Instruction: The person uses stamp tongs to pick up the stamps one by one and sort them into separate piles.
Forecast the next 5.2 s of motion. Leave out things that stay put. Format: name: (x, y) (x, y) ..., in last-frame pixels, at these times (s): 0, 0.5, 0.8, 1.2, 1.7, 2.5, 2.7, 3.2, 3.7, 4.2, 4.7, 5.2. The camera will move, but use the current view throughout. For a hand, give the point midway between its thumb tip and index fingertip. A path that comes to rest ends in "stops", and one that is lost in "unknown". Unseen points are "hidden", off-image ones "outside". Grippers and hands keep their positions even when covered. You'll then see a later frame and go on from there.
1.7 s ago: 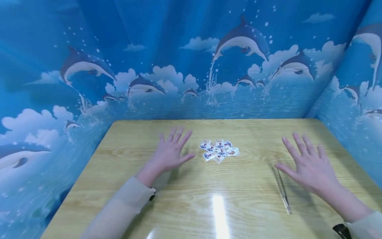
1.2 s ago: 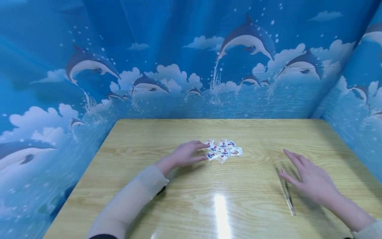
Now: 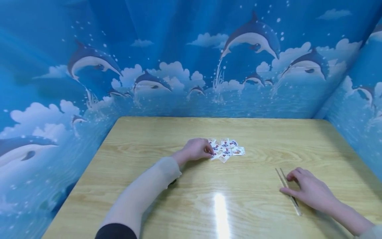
metal stamp tongs: (289, 191) (286, 182) (284, 180) (279, 171) (267, 148) (246, 146) (243, 146) (234, 149) (232, 151) (230, 153) stops
left hand: (213, 157) (213, 157) (213, 156) (213, 157) (212, 157) (212, 157) (213, 157) (212, 156) (212, 156) (212, 156) (212, 157) (209, 148)
right hand: (284, 186) (284, 184) (283, 183) (278, 174) (267, 151) (246, 147) (243, 147) (234, 152) (232, 153) stops

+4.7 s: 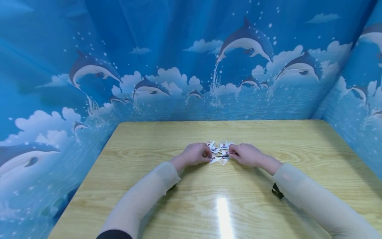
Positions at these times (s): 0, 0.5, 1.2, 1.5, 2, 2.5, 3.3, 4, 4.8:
metal stamp tongs: (227, 155) (228, 157) (227, 158) (228, 159) (250, 151) (277, 145) (282, 145) (285, 146) (281, 155)
white stamp with blue picture: (214, 159) (213, 159) (213, 163) (213, 164) (231, 156) (258, 151) (268, 151) (265, 150) (265, 149)
left hand: (211, 160) (209, 150) (206, 148) stops
right hand: (230, 157) (231, 158) (230, 160) (231, 160) (251, 154) (277, 145) (282, 145) (285, 147) (280, 158)

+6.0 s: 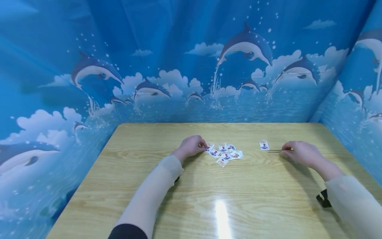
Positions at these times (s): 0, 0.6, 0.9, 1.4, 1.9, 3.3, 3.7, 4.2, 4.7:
metal stamp tongs: (281, 151) (248, 143) (232, 142) (223, 141) (222, 142) (221, 141) (221, 142) (219, 143) (223, 139)
right hand: (281, 152) (248, 145) (232, 144) (223, 142) (221, 143) (221, 141) (221, 143) (221, 143) (223, 138)

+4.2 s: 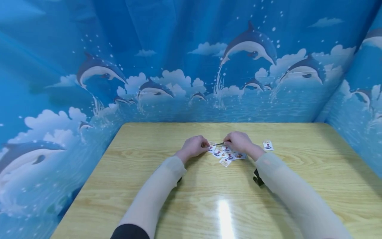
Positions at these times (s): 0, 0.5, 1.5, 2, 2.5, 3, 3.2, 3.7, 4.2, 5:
metal stamp tongs: (223, 143) (226, 138) (283, 138) (293, 144) (291, 144) (289, 143) (287, 142) (291, 143) (272, 138) (234, 145)
white stamp with blue picture: (211, 147) (214, 143) (265, 143) (277, 150) (276, 150) stops
left hand: (209, 149) (211, 151) (215, 153) stops
right hand: (224, 143) (227, 138) (283, 138) (294, 143) (292, 144) (289, 144) (288, 142) (292, 143) (273, 139) (235, 146)

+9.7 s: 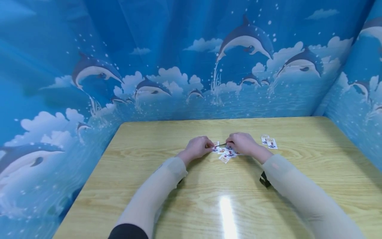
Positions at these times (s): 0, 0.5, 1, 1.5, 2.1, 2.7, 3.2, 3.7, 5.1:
metal stamp tongs: (226, 144) (226, 144) (235, 137) (256, 136) (281, 142) (281, 143) (282, 143) (275, 139) (232, 143)
white stamp with blue picture: (216, 147) (216, 147) (223, 140) (242, 138) (267, 144) (268, 146) (267, 146) (266, 146) hidden
right hand: (226, 144) (227, 144) (236, 136) (257, 136) (282, 141) (282, 143) (283, 143) (276, 140) (233, 142)

